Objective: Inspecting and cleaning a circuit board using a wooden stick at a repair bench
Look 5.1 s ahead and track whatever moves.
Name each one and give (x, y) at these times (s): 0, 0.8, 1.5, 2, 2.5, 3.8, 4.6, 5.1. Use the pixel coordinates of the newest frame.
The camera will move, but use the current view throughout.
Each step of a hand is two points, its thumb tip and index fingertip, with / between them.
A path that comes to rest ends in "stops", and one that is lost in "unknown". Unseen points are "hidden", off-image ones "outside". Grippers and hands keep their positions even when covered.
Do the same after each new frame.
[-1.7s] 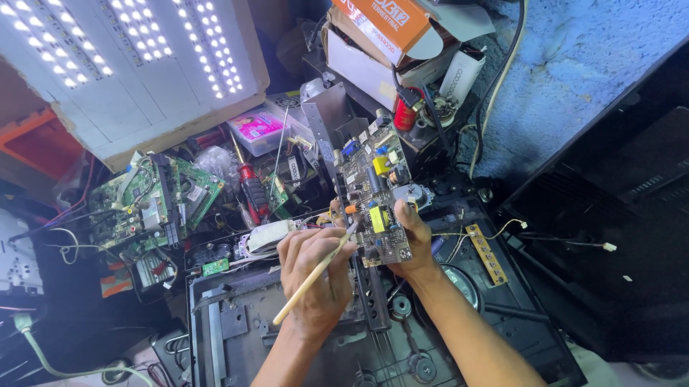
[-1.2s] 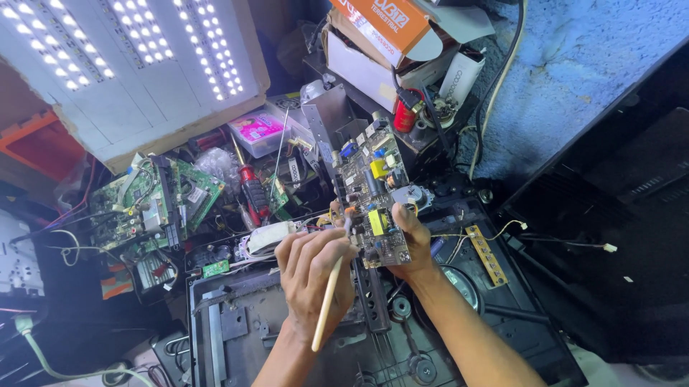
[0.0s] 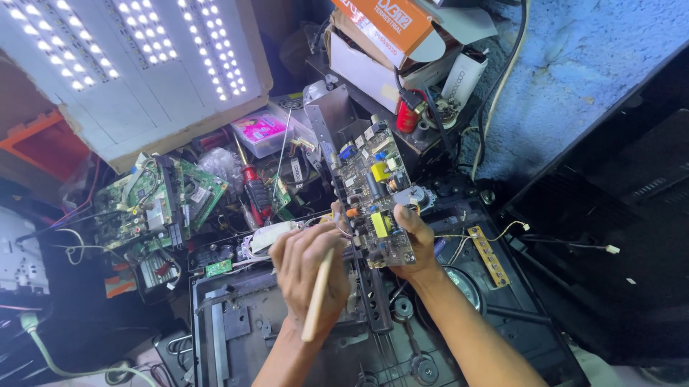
dark circuit board with yellow transformer: (375, 198) (365, 200) (369, 199) (367, 196) (371, 196) (371, 203) (369, 205) (352, 185)
wooden stick brush: (321, 288) (313, 273) (301, 252) (304, 261) (298, 252) (271, 240) (255, 232) (244, 199)
left hand: (340, 242)/(341, 237) (341, 241)/(341, 237) (327, 229)/(325, 225) (332, 234)/(331, 231) (330, 231)/(326, 224) (315, 227)/(315, 217) (304, 220)/(308, 213) (290, 193)/(295, 191)
right hand: (399, 209)/(348, 208) (384, 221)/(345, 211) (394, 211)/(363, 211) (391, 209)/(362, 213) (397, 207)/(352, 200) (396, 199)/(354, 189) (394, 203)/(348, 192) (378, 174)/(378, 158)

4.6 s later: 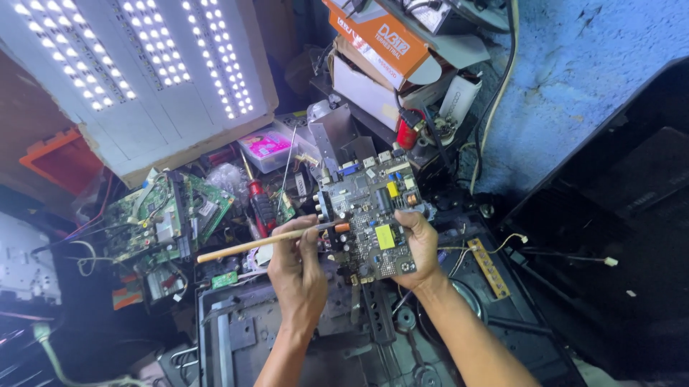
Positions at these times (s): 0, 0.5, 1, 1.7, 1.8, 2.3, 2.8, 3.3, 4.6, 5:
dark circuit board with yellow transformer: (372, 217) (356, 198) (352, 198) (356, 207) (358, 207) (364, 206) (376, 206) stops
wooden stick brush: (264, 242) (253, 210) (261, 195) (262, 203) (269, 203) (282, 200) (303, 207) (306, 233) (334, 242) (338, 243)
left hand: (310, 231)/(314, 224) (297, 205)/(301, 203) (302, 196)/(307, 193) (305, 202)/(312, 198) (310, 203)/(314, 196) (322, 204)/(321, 202) (335, 206)/(329, 207) (336, 211)/(334, 206) (364, 215)/(355, 210) (364, 219)/(359, 214)
right hand: (396, 215)/(352, 204) (381, 188)/(380, 173) (368, 216)/(399, 155) (364, 239)/(366, 213) (366, 238)/(370, 214) (372, 241)/(377, 216) (382, 238)/(388, 216) stops

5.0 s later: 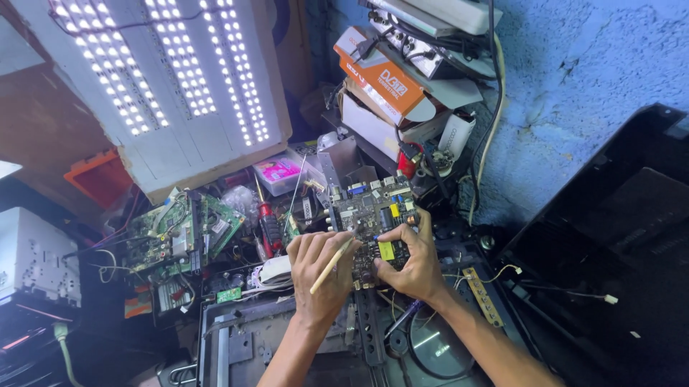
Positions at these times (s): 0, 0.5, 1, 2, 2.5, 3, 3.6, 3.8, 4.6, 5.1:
wooden stick brush: (333, 263) (328, 265) (326, 266) (324, 255) (329, 261) (326, 265) (328, 264) (325, 252) (314, 251) (316, 254)

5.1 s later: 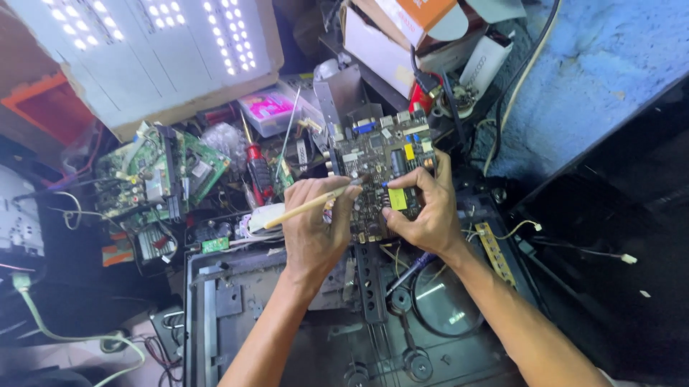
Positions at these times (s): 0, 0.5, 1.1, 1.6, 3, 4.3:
wooden stick brush: (312, 203) (317, 207) (323, 212) (336, 220) (329, 214) (325, 185)
left hand: (355, 187)/(352, 183) (358, 189)/(353, 182) (365, 194)/(362, 184) (375, 197)/(378, 191) (373, 193)/(373, 192) (363, 191)/(360, 201)
right hand: (386, 213)/(394, 189) (386, 214)/(394, 190) (387, 213)/(396, 189) (385, 213)/(395, 190) (396, 193)/(390, 190) (394, 193)/(404, 150)

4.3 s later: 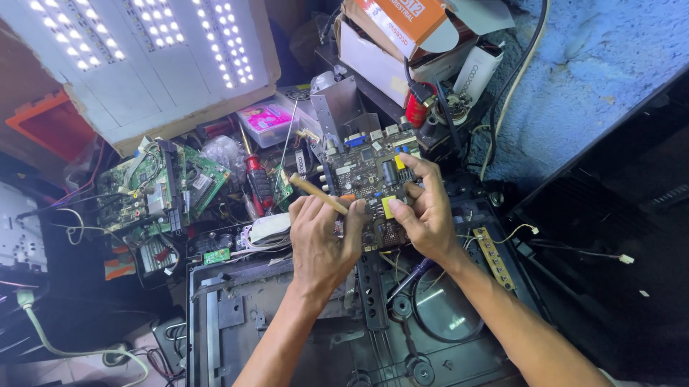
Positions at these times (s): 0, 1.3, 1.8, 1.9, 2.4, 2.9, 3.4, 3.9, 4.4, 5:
dark circuit board with yellow transformer: (377, 189) (387, 177) (386, 179) (386, 179) (389, 178) (392, 174) stops
wooden stick brush: (323, 196) (325, 228) (344, 220) (325, 208) (341, 221) (349, 209) (365, 221) (376, 234) (354, 232) (334, 219)
left hand: (360, 200)/(357, 210) (365, 202)/(361, 201) (379, 207)/(373, 208) (375, 207)/(369, 210) (377, 206)/(366, 211) (384, 211)/(371, 218) (387, 213)/(372, 220) (385, 216)/(377, 220) (378, 214)/(373, 220) (355, 200)/(352, 207)
right hand: (391, 201)/(399, 159) (396, 191)/(420, 153) (397, 192)/(421, 156) (397, 192)/(420, 156) (393, 194)/(420, 162) (398, 193)/(426, 163) (396, 193)/(425, 163) (394, 193)/(423, 163) (396, 192)/(426, 162) (400, 190)/(428, 161)

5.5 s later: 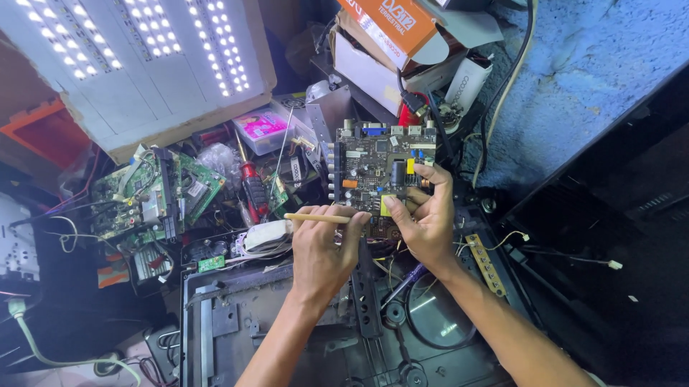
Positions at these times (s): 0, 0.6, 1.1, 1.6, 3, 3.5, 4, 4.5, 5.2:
wooden stick brush: (320, 218) (318, 226) (333, 231) (330, 228) (325, 235) (350, 253) (353, 244) (339, 235) (312, 238)
left hand: (363, 212)/(358, 219) (363, 210)/(357, 219) (373, 217)/(368, 219) (369, 217)/(362, 223) (374, 219)/(372, 221) (394, 238)/(395, 231) (390, 237)/(388, 237) (388, 233)/(384, 235) (353, 209)/(350, 213)
right hand: (389, 202)/(415, 175) (390, 199)/(416, 171) (389, 200)/(414, 171) (389, 199)/(413, 172) (395, 191)/(429, 167) (390, 195)/(433, 172) (391, 192)/(454, 147) (391, 192)/(453, 144) (392, 194)/(443, 150)

